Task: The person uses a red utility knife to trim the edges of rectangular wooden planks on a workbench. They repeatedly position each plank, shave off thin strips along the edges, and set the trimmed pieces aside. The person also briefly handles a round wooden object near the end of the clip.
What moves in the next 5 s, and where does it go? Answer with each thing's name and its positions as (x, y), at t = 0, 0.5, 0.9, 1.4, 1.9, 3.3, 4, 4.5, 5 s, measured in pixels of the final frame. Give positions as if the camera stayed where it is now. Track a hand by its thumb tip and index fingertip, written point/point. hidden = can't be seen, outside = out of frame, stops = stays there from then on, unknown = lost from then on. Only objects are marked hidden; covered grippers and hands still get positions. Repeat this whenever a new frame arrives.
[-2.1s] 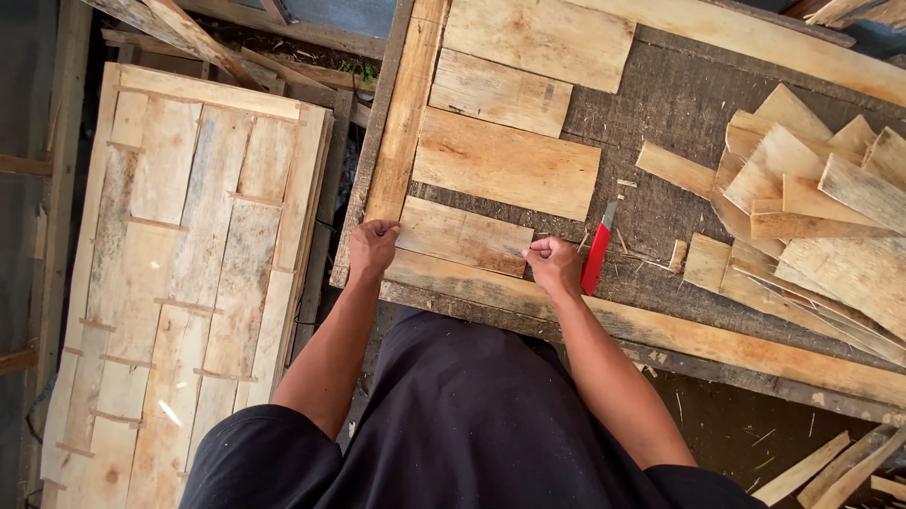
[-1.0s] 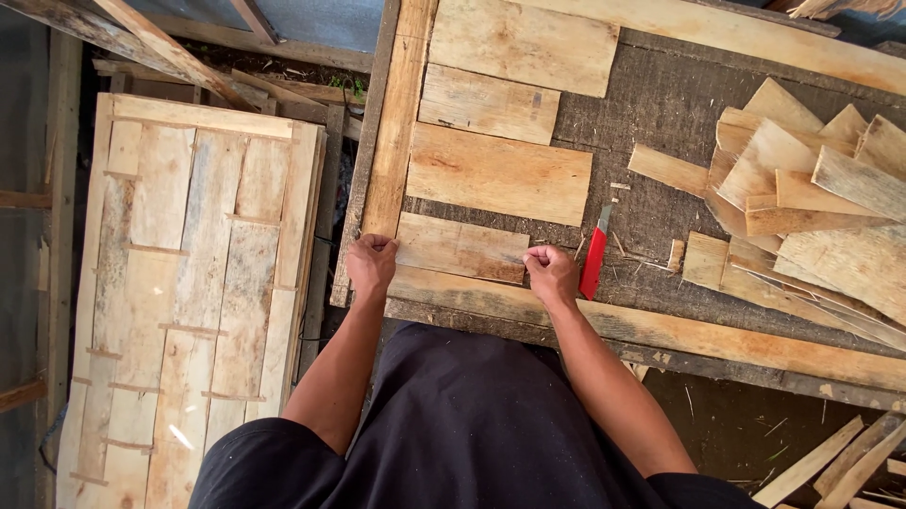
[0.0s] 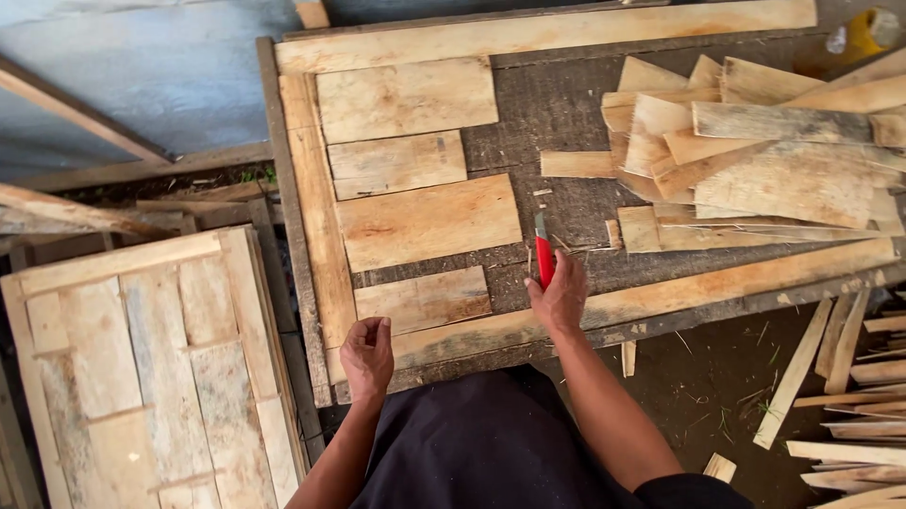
pile of thin wood veneer pieces: (750, 158) (750, 158) (750, 158) (750, 158) (750, 158) (750, 158) (731, 145) (734, 141) (752, 138)
wide wood veneer sheet: (786, 187) (786, 187) (786, 187) (786, 187) (786, 187) (786, 187) (790, 149) (820, 137) (853, 133)
left hand: (386, 320)/(385, 325) (499, 320)/(492, 322) (583, 331)/(568, 325) (607, 291)/(568, 271) (610, 192)/(573, 203) (624, 177)/(596, 181) (634, 161)/(591, 168) (650, 158)/(583, 174) (670, 166)/(607, 183)
right hand: (528, 281)/(559, 249) (586, 276)/(613, 241) (675, 304)/(696, 272) (730, 261)/(749, 253) (782, 219)/(766, 223) outside (878, 164)/outside unknown

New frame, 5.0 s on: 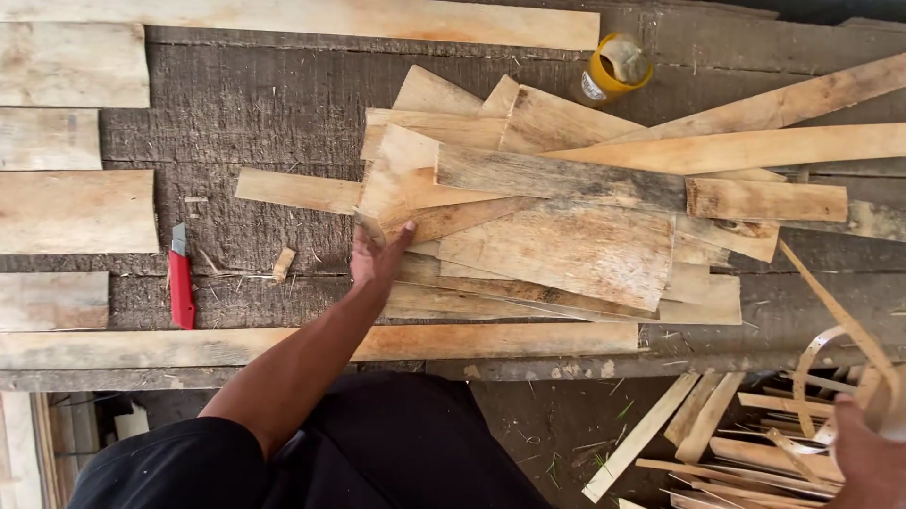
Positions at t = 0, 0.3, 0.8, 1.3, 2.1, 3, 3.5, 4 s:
roll of brown paper tape: (892, 410) outside (749, 298) (151, 146) hidden outside outside outside
pile of thin wood veneer pieces: (552, 212) (611, 237) (673, 244) (627, 207) stops
wide wood veneer sheet: (559, 252) (603, 287) (615, 297) (307, 311) hidden hidden hidden hidden
left hand: (410, 221)/(368, 218) (462, 243)/(430, 247) (498, 271)/(479, 279) (253, 189)/(327, 170) (60, 195)/(85, 196) (73, 202)/(74, 208) (94, 204)/(93, 210) outside
right hand: (882, 391)/(903, 401) outside (651, 359)/(755, 334) (197, 261)/(206, 172) unknown

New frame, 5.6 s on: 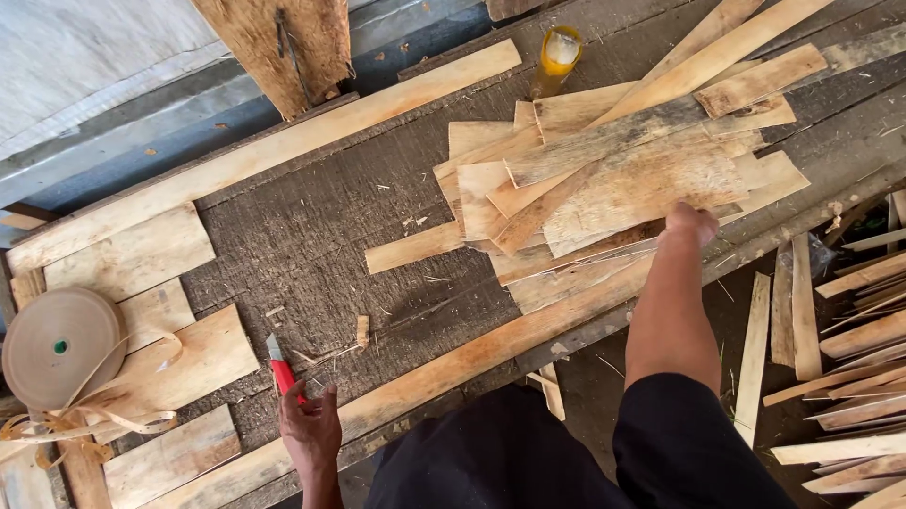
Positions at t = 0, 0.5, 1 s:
wide wood veneer sheet: (644, 195) (769, 245) (590, 212)
left hand: (332, 388)/(303, 384) (357, 368)/(334, 361) (395, 376)/(380, 349)
right hand: (685, 206)/(705, 213) (822, 276)/(834, 285) (582, 200)/(586, 184)

